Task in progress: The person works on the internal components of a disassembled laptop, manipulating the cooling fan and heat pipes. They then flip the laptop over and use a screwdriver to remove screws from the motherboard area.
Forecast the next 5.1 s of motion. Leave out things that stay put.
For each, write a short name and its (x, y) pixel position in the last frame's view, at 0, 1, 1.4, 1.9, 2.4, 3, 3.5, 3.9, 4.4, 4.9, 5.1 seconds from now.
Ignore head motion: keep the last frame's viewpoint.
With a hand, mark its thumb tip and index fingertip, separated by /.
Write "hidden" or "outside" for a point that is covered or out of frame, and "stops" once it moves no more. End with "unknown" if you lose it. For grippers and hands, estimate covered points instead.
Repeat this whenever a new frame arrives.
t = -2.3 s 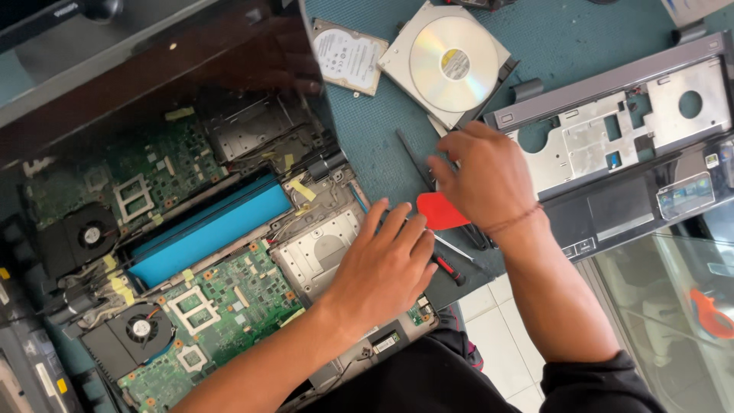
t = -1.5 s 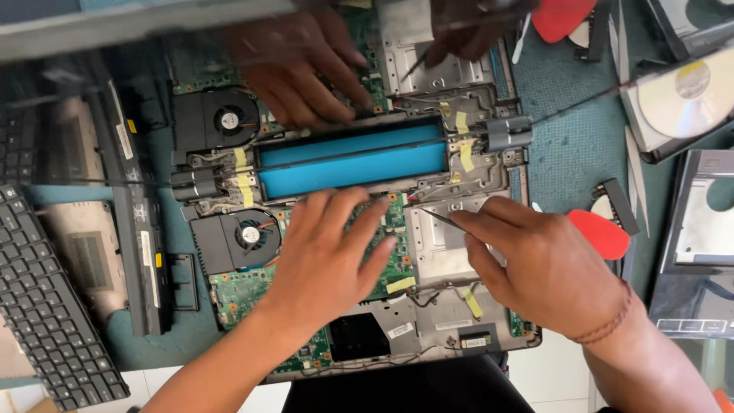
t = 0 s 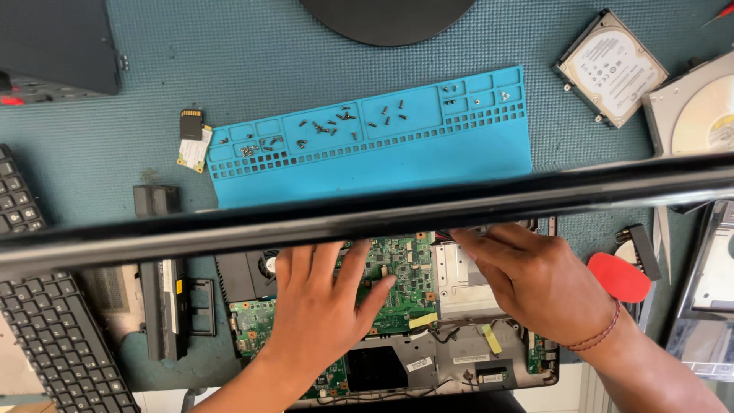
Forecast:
red and black screwdriver: (552, 298) (552, 298) (552, 298) (552, 298) (552, 298) (568, 263) outside (364, 408) (367, 394) (363, 394) (350, 400)
black tweezers: hidden (492, 242) (479, 265) (580, 253) (635, 303) stops
left hand: (392, 278)/(363, 246) (367, 287)/(353, 249) (271, 352)/(282, 344) outside outside outside outside outside outside/(315, 412) outside (310, 400)/outside
right hand: (479, 256)/(455, 233) (507, 265)/(499, 239) (486, 288)/(487, 278) (580, 295)/(581, 287) (644, 356)/(654, 352) (584, 301)/(587, 296) outside outside outside outside outside

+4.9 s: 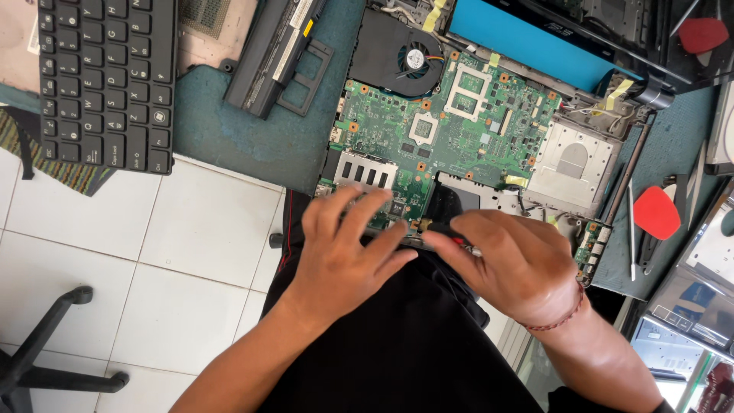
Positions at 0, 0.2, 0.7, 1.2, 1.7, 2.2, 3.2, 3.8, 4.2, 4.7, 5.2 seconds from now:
red and black screwdriver: (447, 233) (435, 234) (455, 245) (452, 238) (456, 240) (445, 238) (455, 236) (447, 237) (473, 221) (459, 221) (410, 124)
left hand: (422, 251)/(400, 226) (398, 217)/(404, 232) (402, 221)/(408, 231) (403, 219)/(408, 229) (403, 221)/(410, 228) (403, 223)/(408, 230) (407, 220)/(410, 227) (427, 244)/(407, 234) (404, 236)/(407, 236) (441, 216)/(441, 216) (359, 132)/(336, 90)
right hand: (424, 239)/(461, 224) (434, 259)/(445, 239) (459, 262)/(439, 254) (436, 252)/(469, 238) (463, 253)/(443, 241) (442, 246)/(445, 238) (451, 257)/(446, 236) (459, 245)/(465, 226) (501, 200)/(504, 201) (487, 190)/(484, 205) (412, 102)/(423, 99)

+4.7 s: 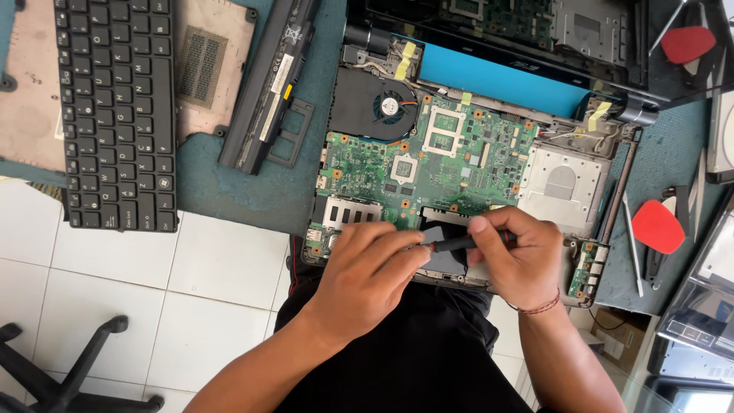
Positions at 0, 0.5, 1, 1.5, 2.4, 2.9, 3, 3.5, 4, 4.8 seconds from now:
red and black screwdriver: (459, 243) (382, 161) (357, 127) (315, 126) (309, 121) hidden hidden hidden (341, 102) (357, 86)
left hand: (424, 253)/(424, 253) (340, 183)/(317, 145) (345, 173)/(326, 133) (341, 173)/(304, 118) (341, 176)/(309, 124) (342, 176)/(310, 125) (342, 177)/(309, 126) (341, 176)/(313, 126) (344, 177)/(318, 134) (382, 216)/(360, 179)
right hand: (474, 220)/(473, 233) (384, 154)/(394, 151) (358, 115)/(369, 117) (312, 134)/(358, 136) (317, 127)/(327, 119) (334, 150)/(318, 115) (315, 129)/(335, 124) (327, 153)/(323, 119) (353, 116)/(320, 125) (324, 130)/(340, 110)

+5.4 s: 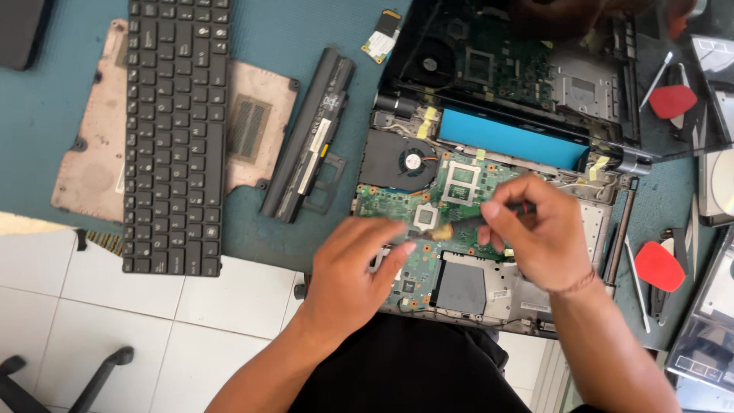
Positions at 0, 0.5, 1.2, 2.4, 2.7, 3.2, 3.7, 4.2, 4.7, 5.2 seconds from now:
red and black screwdriver: (473, 224) (520, 259) (553, 236) (555, 235) (576, 235) (670, 240) (647, 226) (640, 235) stops
left hand: (413, 246)/(411, 228) (487, 282)/(505, 258) (531, 213)/(538, 163) (555, 201)/(538, 175) (546, 203)/(532, 176) (559, 209)/(553, 172) (571, 213)/(568, 174) (378, 237)/(366, 214) (403, 315)/(374, 232) (403, 314)/(362, 225)
right hand: (485, 205)/(488, 211) (536, 244)/(526, 256) (575, 235)/(551, 241) (578, 233)/(552, 245) (596, 239)/(574, 237) (667, 251)/(677, 260) (639, 229)/(652, 246) (549, 252)/(550, 236) (535, 238)/(535, 233) (535, 236)/(534, 239)

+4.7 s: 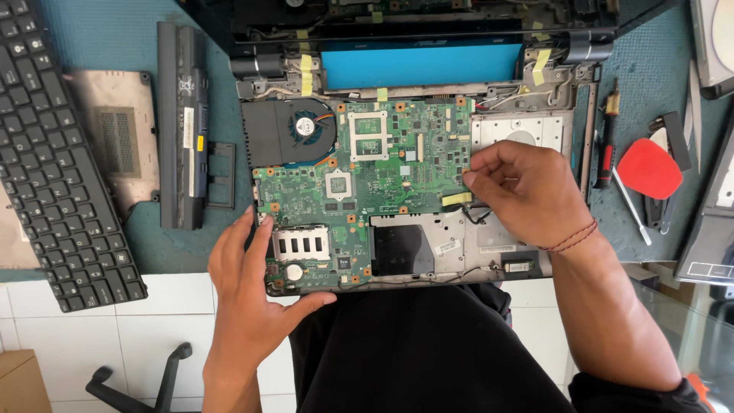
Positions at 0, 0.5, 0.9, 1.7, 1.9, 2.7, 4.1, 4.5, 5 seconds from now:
left hand: (331, 299)/(271, 222) (327, 299)/(255, 219) (325, 300)/(248, 219) (329, 295)/(258, 259) (320, 294)/(262, 256) (310, 296)/(265, 260) (263, 290)/(251, 264) (250, 275)/(251, 260) (246, 274)/(253, 254)
right hand: (468, 177)/(470, 171) (469, 175)/(471, 178) (469, 175)/(472, 176) (460, 142)/(473, 139) (461, 144)/(477, 116) (405, 251)/(408, 243) (366, 274)/(363, 275) (358, 265)/(346, 265) (296, 275)/(271, 250)

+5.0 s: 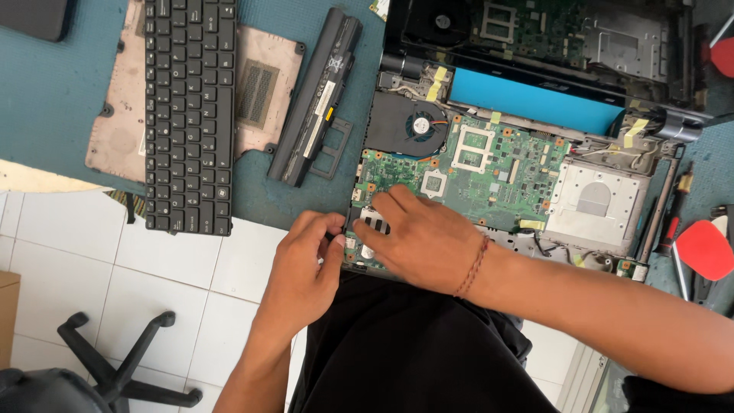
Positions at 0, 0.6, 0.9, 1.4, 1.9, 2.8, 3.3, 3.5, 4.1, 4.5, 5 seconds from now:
green motherboard with cooling fan: (458, 184) (457, 184) (458, 184) (458, 183) (466, 182) (452, 188) (451, 188) (451, 187) (454, 191) (473, 199) (480, 192)
left hand: (338, 237)/(343, 223) (338, 244)/(349, 224) (336, 248)/(350, 223) (337, 248)/(349, 223) (343, 251)/(350, 221) (338, 251)/(343, 229) (338, 249)/(341, 227) (334, 250)/(337, 226) (334, 241)/(329, 218) (578, 159)/(593, 113) (565, 152)/(565, 136)
right hand: (378, 252)/(361, 223) (381, 242)/(360, 223) (379, 239)/(359, 222) (379, 237)/(352, 223) (531, 180)/(576, 164) (543, 197)/(558, 206) (544, 199)/(559, 207) (544, 200)/(560, 207) (549, 205)/(565, 212) (553, 203)/(565, 209) (572, 187)/(562, 165)

